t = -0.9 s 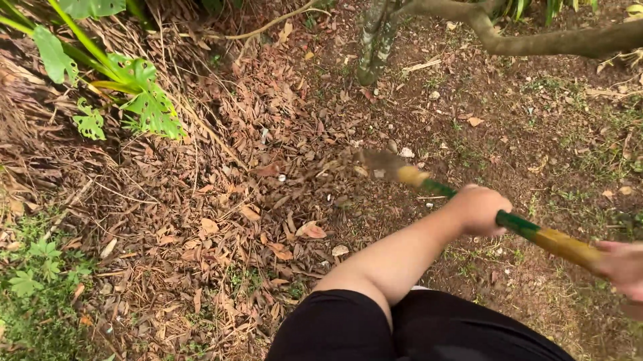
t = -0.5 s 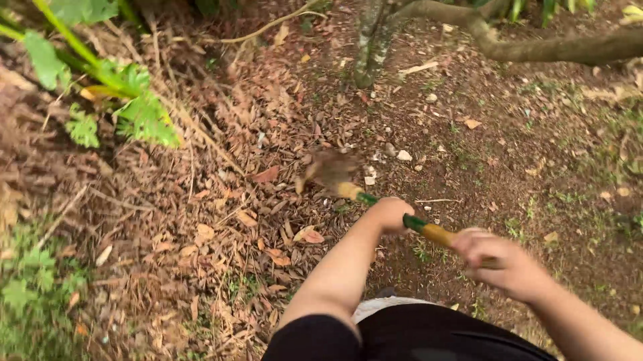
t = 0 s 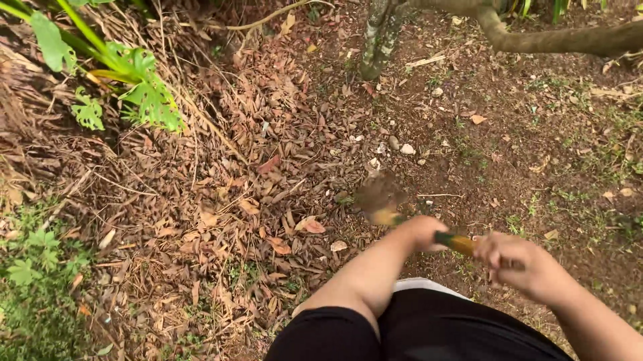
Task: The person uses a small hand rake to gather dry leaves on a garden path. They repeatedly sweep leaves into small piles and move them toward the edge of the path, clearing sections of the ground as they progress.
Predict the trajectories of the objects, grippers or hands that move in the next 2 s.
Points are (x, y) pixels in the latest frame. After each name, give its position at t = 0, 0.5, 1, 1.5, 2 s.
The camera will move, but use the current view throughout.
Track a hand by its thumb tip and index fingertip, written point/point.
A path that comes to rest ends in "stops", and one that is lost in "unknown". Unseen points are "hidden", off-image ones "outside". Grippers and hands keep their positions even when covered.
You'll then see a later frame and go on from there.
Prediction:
small rake with green and yellow handle: (434, 236) (467, 216) (432, 213) (402, 237) (430, 225)
bunch of dry brown leaves: (316, 175) (323, 179) (272, 170) (298, 188) (290, 187)
left hand: (443, 245)/(438, 250) (471, 224)/(463, 232) (438, 214)/(424, 227) (402, 241)/(400, 247) (440, 230)/(432, 238)
right hand: (492, 278)/(497, 281) (540, 289)/(544, 289) (554, 280)/(546, 279) (474, 282)/(484, 286) (468, 284)/(478, 290)

